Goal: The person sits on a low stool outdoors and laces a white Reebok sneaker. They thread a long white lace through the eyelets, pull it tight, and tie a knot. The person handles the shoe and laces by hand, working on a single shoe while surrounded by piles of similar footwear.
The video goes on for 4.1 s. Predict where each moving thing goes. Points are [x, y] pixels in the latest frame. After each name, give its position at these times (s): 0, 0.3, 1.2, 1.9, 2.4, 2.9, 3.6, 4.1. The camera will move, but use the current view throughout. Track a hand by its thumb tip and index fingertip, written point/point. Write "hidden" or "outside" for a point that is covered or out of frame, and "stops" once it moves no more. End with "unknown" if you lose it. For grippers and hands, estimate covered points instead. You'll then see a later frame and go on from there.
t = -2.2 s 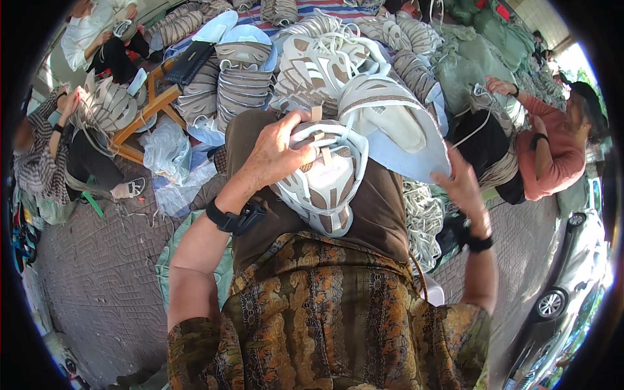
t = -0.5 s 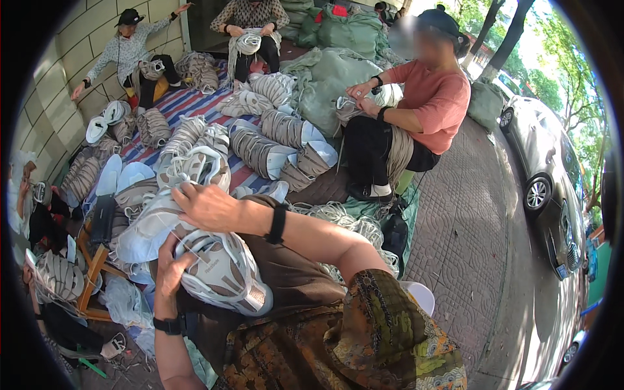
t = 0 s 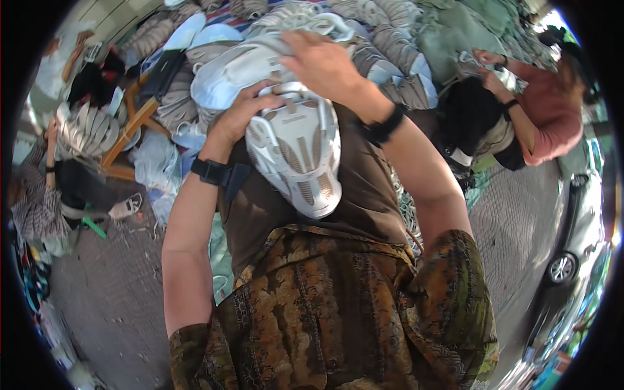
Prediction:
left hand: [278, 101]/[281, 87] [265, 103]/[264, 95] [206, 115]/[216, 114] [199, 136]/[189, 120] [217, 177]/[220, 170] [204, 175]/[207, 168] [196, 173]/[200, 166] [200, 172]/[204, 164]
right hand: [285, 60]/[287, 40] [343, 100]/[336, 94] [343, 116]/[339, 114] [384, 127]/[378, 126] [410, 208]/[407, 213] [384, 218]/[380, 218] [389, 217]/[386, 217] [391, 214]/[390, 213]

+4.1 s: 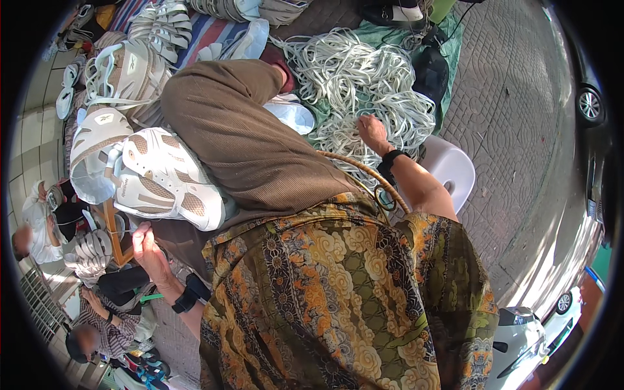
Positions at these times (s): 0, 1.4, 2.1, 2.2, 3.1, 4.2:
long white shoelace: hidden [387, 98] [410, 100] [423, 84] [537, 129] [226, 185]
left hand: [149, 233]/[147, 226] [155, 233]/[153, 223] [153, 233]/[151, 224] [155, 233]/[153, 224] [124, 241]/[119, 232] [124, 281]/[120, 273]
right hand: [358, 123]/[358, 122] [386, 112]/[380, 99] [410, 100]/[409, 103] [435, 86]/[432, 90] unknown

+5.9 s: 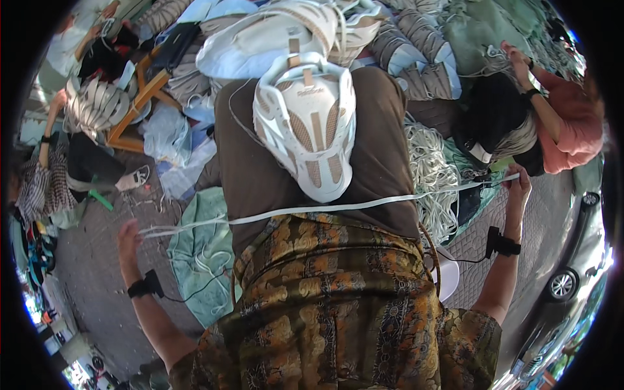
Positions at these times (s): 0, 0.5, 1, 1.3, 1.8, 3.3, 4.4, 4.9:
long white shoelace: [322, 209] [315, 208] [317, 208] [315, 207] [318, 206] [306, 206] stops
left hand: [135, 226]/[136, 220] [265, 169]/[272, 159] [291, 168]/[293, 162] [279, 142]/[270, 103] [303, 105]/[294, 69] [305, 116]/[288, 74] stops
right hand: [513, 171]/[509, 165] [364, 142]/[354, 140] [350, 147]/[346, 143] [350, 142]/[343, 138] [348, 146]/[344, 141] [343, 149]/[340, 147] [340, 152]/[339, 149] [345, 153]/[325, 142]

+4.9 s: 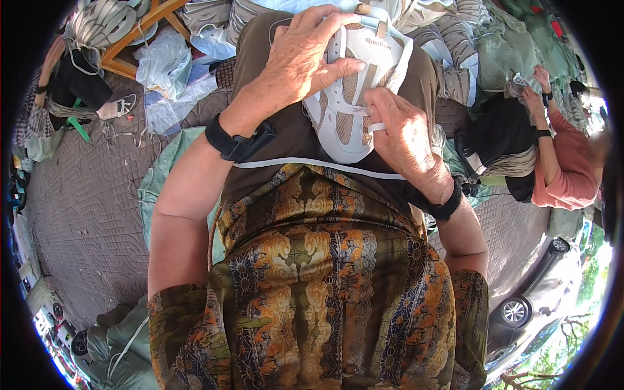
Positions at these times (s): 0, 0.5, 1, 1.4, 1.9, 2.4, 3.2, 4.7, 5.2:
white and tan Reebok sneaker upper: [355, 86] [362, 82] [359, 67] [379, 75] [393, 78] [367, 77] [353, 80] stops
long white shoelace: [324, 164] [333, 168] [337, 165] [348, 170] [429, 176] [421, 209] [368, 103] [349, 103] [353, 103]
left hand: [364, 68]/[358, 19] [337, 104]/[343, 94] [341, 101]/[336, 96] [314, 107]/[310, 104] [113, 136]/[113, 139] [344, 125]/[362, 114] [97, 97]/[101, 96] [230, 109]/[235, 96] [138, 130]/[139, 119]
right hand: [384, 120]/[370, 101] [378, 115]/[381, 110] [360, 117]/[366, 101] [374, 112]/[372, 114] [564, 188]/[526, 168] [579, 258]/[561, 210] [550, 209]/[544, 193] [463, 124]/[461, 113] [484, 152]/[480, 159]

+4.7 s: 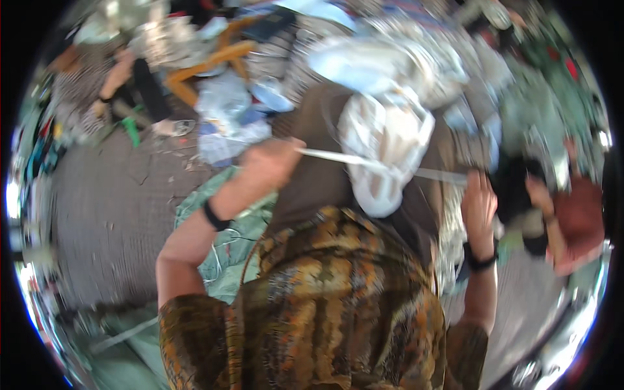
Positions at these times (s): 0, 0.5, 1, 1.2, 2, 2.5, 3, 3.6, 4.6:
left hand: [289, 156]/[295, 146] [202, 151]/[204, 143] [141, 167]/[140, 163] [133, 173]/[131, 170] [137, 191]/[135, 192] [138, 212]/[136, 212] [132, 248]/[135, 253] [139, 266]/[144, 272] [248, 158]/[250, 157]
right hand: [473, 186]/[472, 176] [492, 210]/[489, 217] [518, 234]/[517, 233] [521, 242]/[520, 241] [524, 295]/[523, 296] [516, 292]/[516, 288] [447, 192]/[445, 184] [413, 182]/[413, 181] [403, 182]/[407, 179]

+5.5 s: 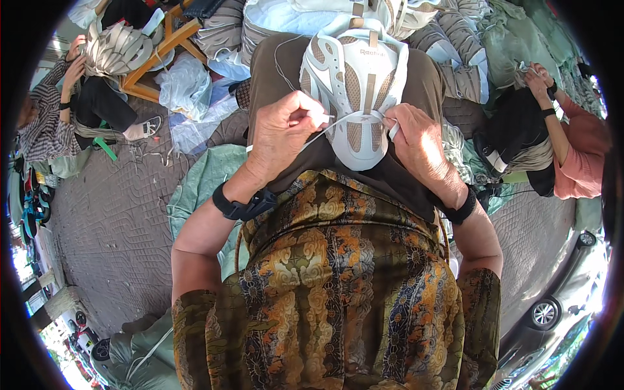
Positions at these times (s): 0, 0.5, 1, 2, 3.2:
white and tan Reebok sneaker upper: [357, 93] [355, 93] [354, 92] [346, 82] [349, 81]
long white shoelace: [358, 115] [359, 115] [365, 115] [338, 126] [336, 130]
left hand: [320, 117]/[320, 114] [328, 112]/[333, 106] [342, 117]/[351, 107] [331, 117]/[336, 111] [342, 121]/[351, 115]
right hand: [399, 123]/[392, 118] [393, 121]/[392, 118] [393, 123]/[392, 118] [375, 121]/[374, 113] [377, 115]/[379, 112]

